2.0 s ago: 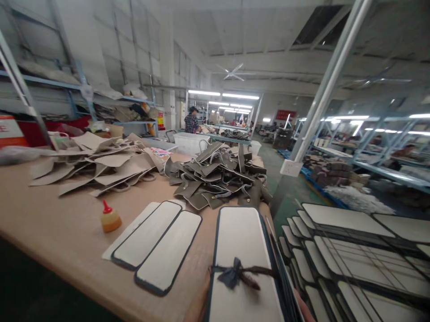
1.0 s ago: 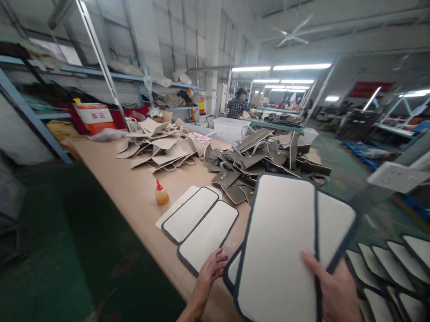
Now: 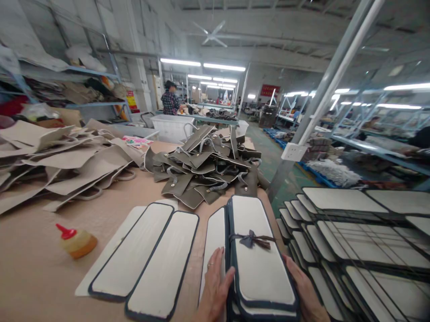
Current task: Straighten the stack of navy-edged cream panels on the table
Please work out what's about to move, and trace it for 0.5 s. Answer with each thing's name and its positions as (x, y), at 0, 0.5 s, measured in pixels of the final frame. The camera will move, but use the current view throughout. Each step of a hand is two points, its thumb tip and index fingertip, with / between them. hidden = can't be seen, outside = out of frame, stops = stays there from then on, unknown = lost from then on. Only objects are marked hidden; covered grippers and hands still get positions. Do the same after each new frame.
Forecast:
left hand: (228, 267)/(221, 250) (248, 242)/(250, 239)
right hand: (287, 256)/(278, 257) (265, 242)/(263, 238)

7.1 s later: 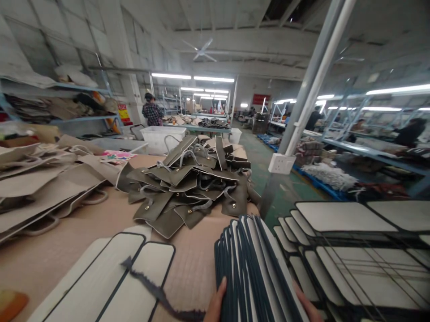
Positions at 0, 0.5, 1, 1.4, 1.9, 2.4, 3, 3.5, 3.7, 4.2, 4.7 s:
stack of navy-edged cream panels: (252, 273) (246, 288) (247, 294) (248, 299) (242, 292) (240, 284) (249, 291) (253, 274) (250, 267) stops
left hand: (229, 282)/(229, 279) (213, 269)/(215, 265) (207, 273)/(211, 271) (217, 275)/(218, 264) (205, 277)/(207, 265) (206, 280)/(210, 268) (218, 281)/(217, 259) (267, 265)/(275, 254) (288, 298)/(291, 278) (281, 294)/(288, 279) (281, 294)/(286, 281)

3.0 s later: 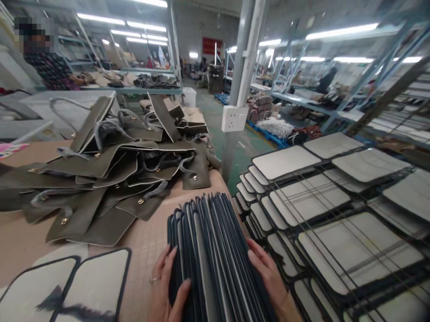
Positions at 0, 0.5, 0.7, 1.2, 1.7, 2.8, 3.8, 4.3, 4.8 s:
stack of navy-edged cream panels: (214, 264) (216, 247) (213, 241) (213, 237) (214, 239) (215, 242) (216, 247) (216, 251) (217, 256)
left hand: (178, 274)/(175, 249) (228, 235)/(234, 220) (248, 256)/(251, 233) (243, 255)/(249, 236) (243, 255)/(247, 238) (244, 253)/(247, 240) (241, 253)/(243, 246) stops
right hand: (251, 250)/(245, 239) (248, 253)/(243, 239) (253, 253)/(247, 237) (257, 258)/(252, 237) (259, 255)/(255, 240) (257, 262)/(250, 248) (253, 269)/(248, 255) (261, 265)/(250, 257) (261, 263)/(253, 263)

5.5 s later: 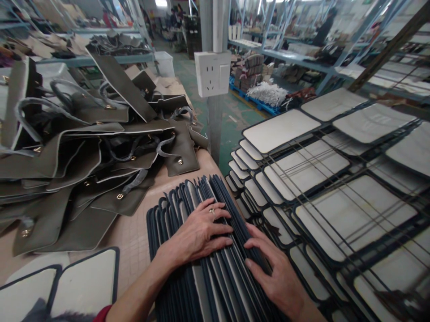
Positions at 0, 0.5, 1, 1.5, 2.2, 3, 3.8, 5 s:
stack of navy-edged cream panels: (208, 254) (207, 256) (207, 256) (207, 256) (207, 256) (207, 257) (207, 258) (207, 263)
left hand: (231, 243)/(236, 233) (228, 239)/(227, 232) (229, 239)/(228, 234) (230, 239)/(230, 236) (228, 239)/(226, 240) (228, 239)/(228, 238) (228, 240)/(233, 234) (223, 236)/(228, 224)
right hand: (252, 258)/(244, 251) (245, 264)/(241, 256) (252, 259)/(242, 249) (246, 268)/(242, 261) (246, 266)/(241, 261) (252, 268)/(242, 260) (252, 266)/(242, 268) (250, 275)/(241, 260)

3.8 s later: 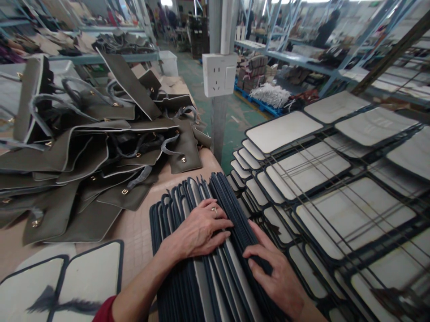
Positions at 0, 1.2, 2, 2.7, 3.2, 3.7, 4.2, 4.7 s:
stack of navy-edged cream panels: (210, 251) (210, 256) (212, 261) (213, 272) (212, 277) (203, 280) (202, 276) (202, 275)
left hand: (230, 235)/(235, 229) (226, 230)/(231, 219) (225, 223)/(227, 224) (228, 234)/(228, 226) (232, 239)/(226, 226) (212, 229)/(216, 229) (205, 235)/(220, 242) (206, 232)/(217, 243)
right hand: (253, 261)/(244, 262) (252, 268)/(243, 254) (243, 288)/(239, 268) (251, 278)/(239, 278) (239, 288)/(240, 276) (241, 279)/(239, 275) stops

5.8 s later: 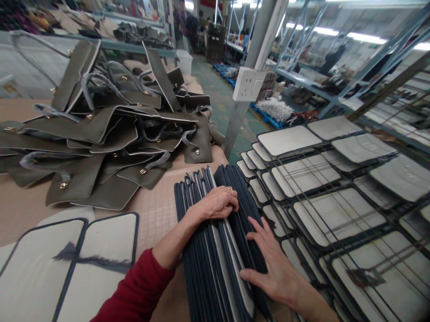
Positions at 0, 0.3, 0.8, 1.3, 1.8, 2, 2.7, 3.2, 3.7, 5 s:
stack of navy-edged cream panels: (222, 245) (222, 244) (223, 244) (221, 242) (220, 242) (220, 242) (217, 237) (219, 244) (220, 250) (220, 248)
left hand: (228, 206)/(234, 215) (227, 207)/(234, 216) (229, 205)/(236, 212) (233, 211)/(240, 212) (237, 228)/(241, 215) (235, 228)/(240, 217) (232, 228)/(232, 224) (236, 225)/(233, 220) (239, 222)/(232, 212) (228, 226)/(230, 218)
right hand: (242, 271)/(245, 244) (247, 268)/(245, 243) (252, 264)/(245, 244) (257, 258)/(246, 240) (260, 257)/(249, 240) (260, 257)/(249, 239) (250, 261)/(242, 251) (247, 267)/(242, 247) (258, 259)/(246, 239) (255, 261)/(245, 240)

